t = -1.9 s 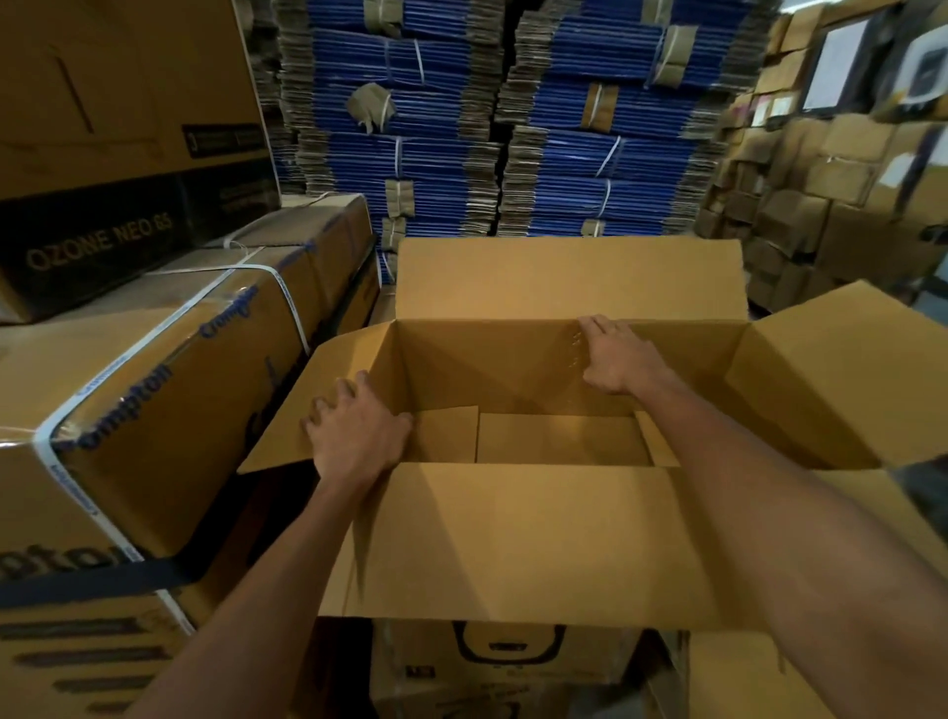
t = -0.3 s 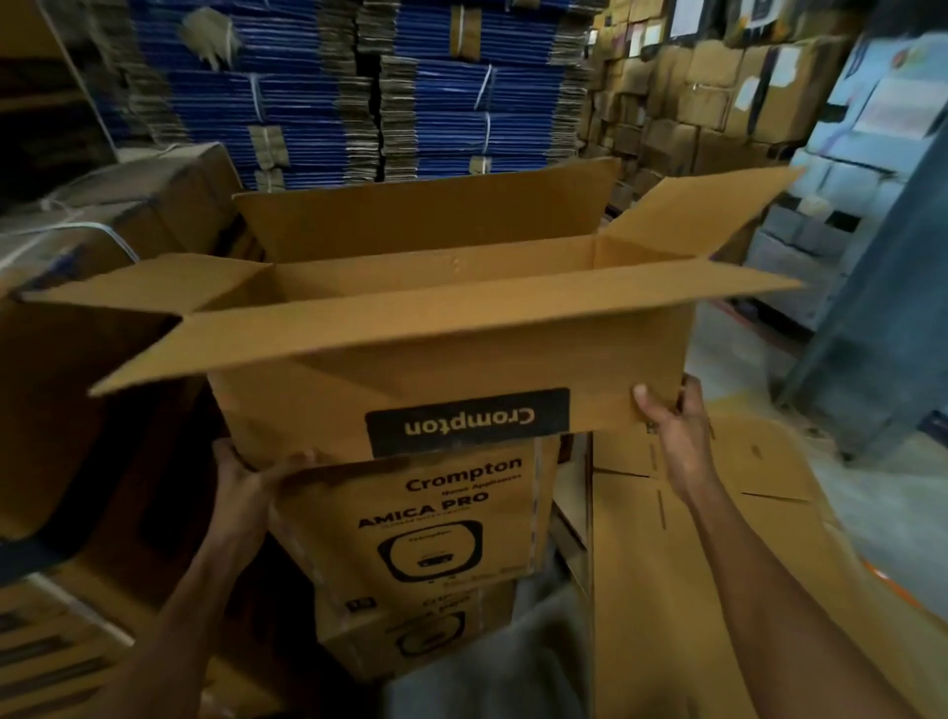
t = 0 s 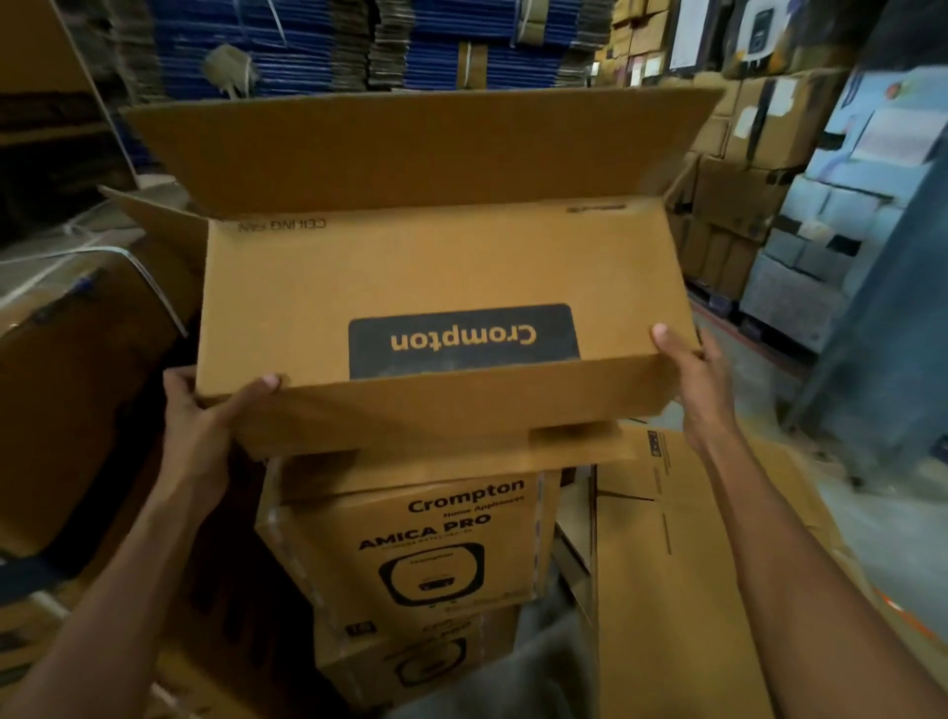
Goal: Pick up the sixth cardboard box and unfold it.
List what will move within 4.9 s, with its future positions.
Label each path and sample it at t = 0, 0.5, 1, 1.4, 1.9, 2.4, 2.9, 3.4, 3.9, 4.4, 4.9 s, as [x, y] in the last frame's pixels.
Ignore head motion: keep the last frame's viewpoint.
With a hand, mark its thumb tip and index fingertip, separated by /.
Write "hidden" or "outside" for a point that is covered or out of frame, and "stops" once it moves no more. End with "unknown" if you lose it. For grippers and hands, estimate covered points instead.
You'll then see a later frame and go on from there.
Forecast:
brown Crompton ceiling fan box: [441, 297] [445, 396] [451, 385] [421, 353] [418, 371] [419, 359] [428, 367] [414, 354] [416, 354] [415, 352] [392, 341]
left hand: [273, 377]/[220, 363] [278, 377]/[206, 364] [281, 388]/[244, 401] [282, 375]/[226, 339] [301, 354]/[263, 321] [332, 251]/[271, 175] [340, 296]/[296, 219] [295, 327]/[225, 272] [298, 333]/[230, 275] [329, 341]/[248, 288] [187, 288]/[205, 268]
right hand: [658, 320]/[676, 315] [637, 320]/[653, 325] [617, 365]/[633, 338] [585, 337]/[598, 321] [461, 391]/[468, 396] [465, 397]/[473, 391] [463, 392]/[479, 400] [464, 362]/[496, 378] [590, 314]/[623, 285] [461, 372]/[480, 379] [464, 363]/[481, 369]

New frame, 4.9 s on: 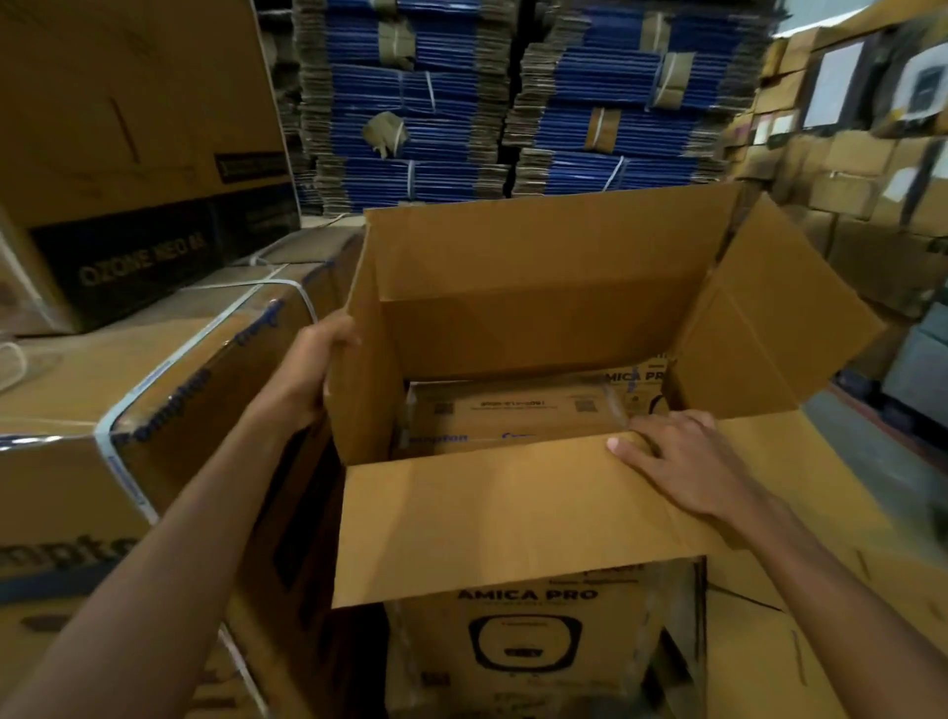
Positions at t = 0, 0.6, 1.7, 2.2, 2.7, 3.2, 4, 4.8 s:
brown Crompton ceiling fan box: [541, 400] [545, 391] [555, 425] [562, 365] [574, 431] [576, 455] [814, 510] outside
left hand: [372, 332]/[383, 313] [353, 393]/[348, 383] [523, 498]/[504, 454] [495, 341]/[490, 383] [500, 466]/[491, 461] [484, 493]/[489, 497] [704, 554]/[712, 555] outside
right hand: [616, 434]/[617, 436] [577, 435]/[577, 413] [600, 259]/[589, 282] [517, 429]/[504, 476] [718, 487]/[684, 475] [710, 539]/[691, 523] outside outside

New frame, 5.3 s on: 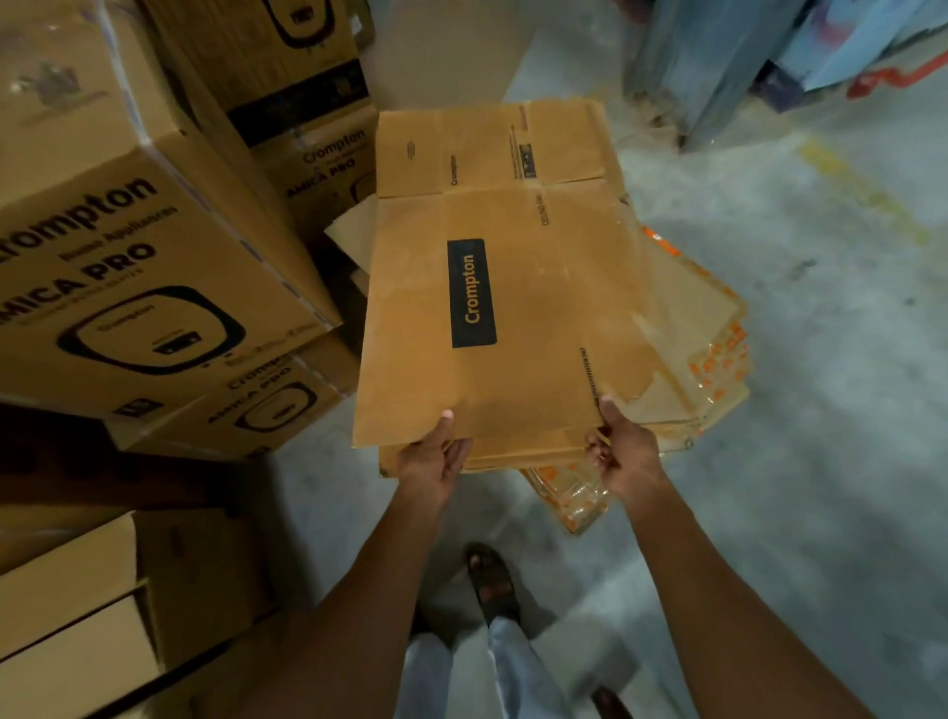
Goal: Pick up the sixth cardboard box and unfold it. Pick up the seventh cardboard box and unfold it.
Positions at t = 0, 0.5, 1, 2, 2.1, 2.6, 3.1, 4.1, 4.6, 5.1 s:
brown Crompton ceiling fan box: [504, 282] [500, 292] [465, 309] hidden hidden hidden hidden hidden hidden hidden
scuffed brown ceiling fan box: [215, 686] [215, 686] [215, 686] outside outside outside hidden hidden hidden hidden
left hand: [456, 415]/[450, 420] [442, 431]/[449, 448] [270, 487]/[287, 477] outside outside outside outside unknown
right hand: [598, 402]/[591, 417] [576, 432]/[570, 428] [384, 424]/[376, 419] outside/[107, 717] outside/[127, 708] outside outside unknown

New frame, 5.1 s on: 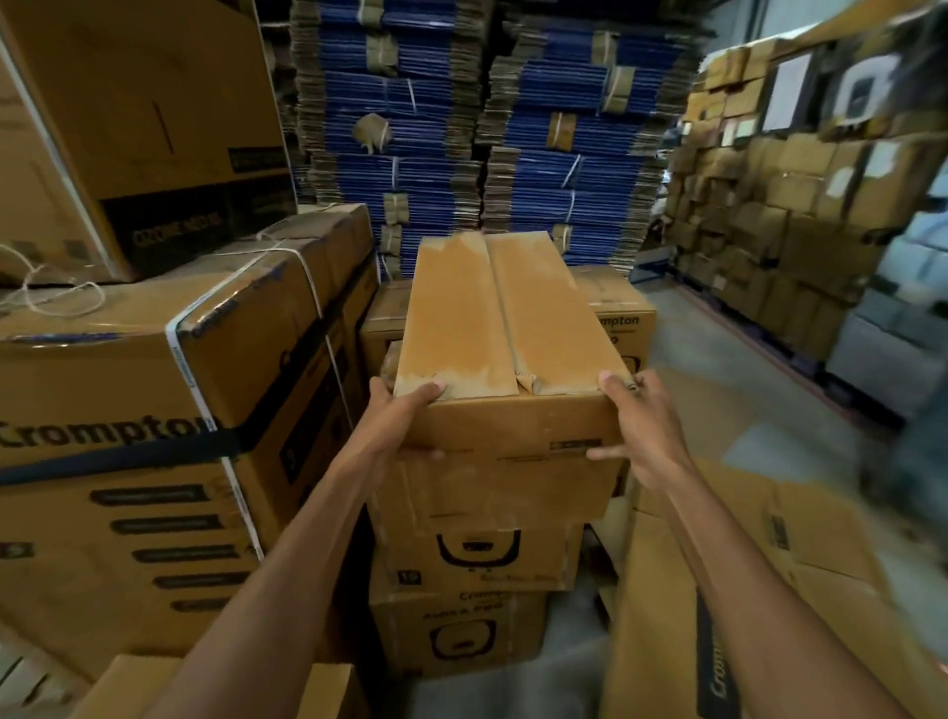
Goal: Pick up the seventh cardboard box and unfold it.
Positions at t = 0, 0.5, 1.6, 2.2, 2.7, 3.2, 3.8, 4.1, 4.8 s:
scuffed brown ceiling fan box: [507, 363] [506, 336] [513, 326] [529, 294] [496, 280] [481, 327] stops
left hand: [442, 382]/[405, 383] [453, 332]/[418, 338] [565, 361]/[535, 315] [531, 269]/[506, 223] [462, 335]/[422, 327] [493, 445]/[500, 443] [474, 306]/[479, 325] [475, 297]/[472, 303] [474, 306]/[475, 304]
right hand: [604, 374]/[617, 378] [600, 315]/[607, 329] [523, 435]/[524, 449] [555, 353]/[605, 354] [539, 282]/[562, 208] [482, 345]/[453, 292] [494, 375]/[481, 315] [472, 332]/[480, 312] [478, 319]/[473, 302]

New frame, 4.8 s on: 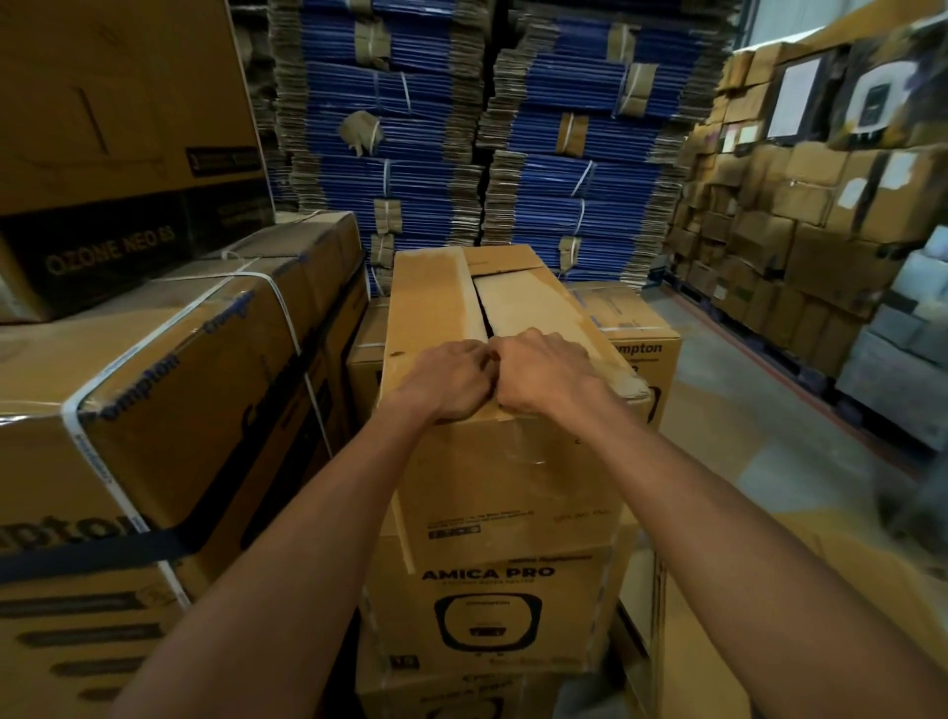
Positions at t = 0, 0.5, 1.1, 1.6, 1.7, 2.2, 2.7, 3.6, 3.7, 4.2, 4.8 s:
scuffed brown ceiling fan box: [504, 385] [511, 387] [508, 397] [494, 390] [489, 391] [495, 387] [503, 387] [540, 389] [548, 387] [544, 398] [597, 405]
left hand: [495, 362]/[494, 355] [561, 381]/[547, 365] [551, 340]/[518, 278] [555, 329]/[549, 266] [551, 330]/[546, 277] [508, 409]/[504, 402] [495, 326]/[484, 314] [509, 434]/[507, 380] [538, 433]/[533, 384] [475, 394]/[469, 362] [529, 389]/[492, 389]
right hand: [503, 384]/[494, 358] [536, 328]/[524, 349] [585, 268]/[567, 281] [535, 307]/[538, 318] [531, 330]/[530, 341] [541, 482]/[511, 395] [539, 465]/[518, 389] [563, 414]/[525, 395] [527, 426]/[530, 399] [704, 441]/[707, 413] [547, 416]/[558, 397]

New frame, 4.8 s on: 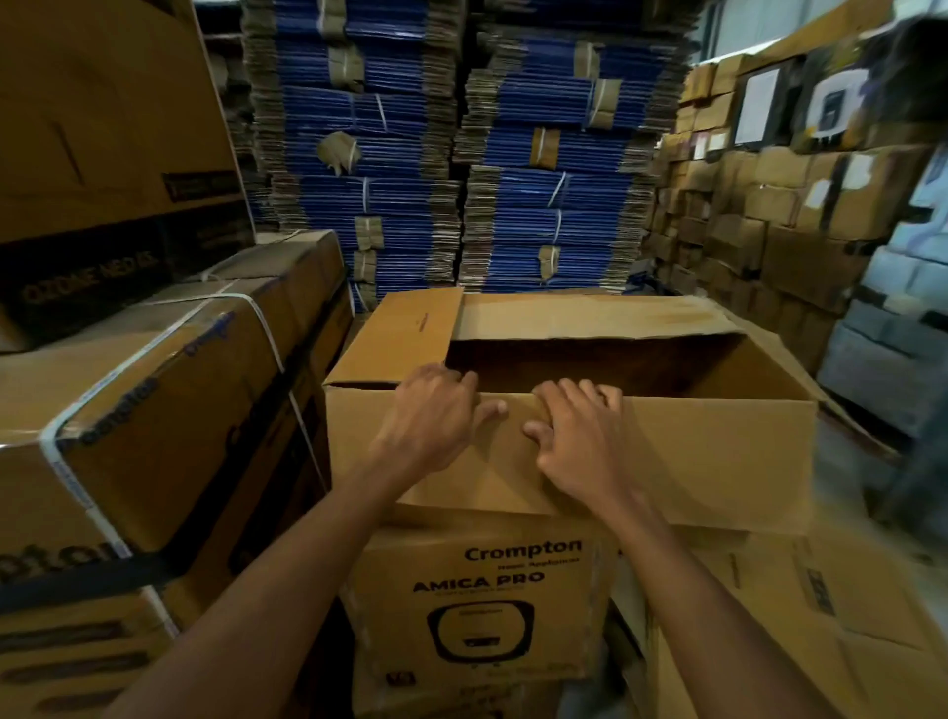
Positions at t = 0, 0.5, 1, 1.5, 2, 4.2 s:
scuffed brown ceiling fan box: [570, 408] [570, 408] [569, 401] [559, 409] [541, 389] [544, 402]
left hand: [504, 395]/[469, 397] [369, 349]/[328, 356] [399, 364]/[355, 338] [387, 366]/[350, 339] [387, 364]/[350, 331] [378, 495]/[359, 470]
right hand: [523, 421]/[534, 402] [527, 421]/[539, 404] [515, 377]/[525, 402] [497, 336]/[506, 286] [505, 313]/[508, 283] [711, 476]/[748, 453]

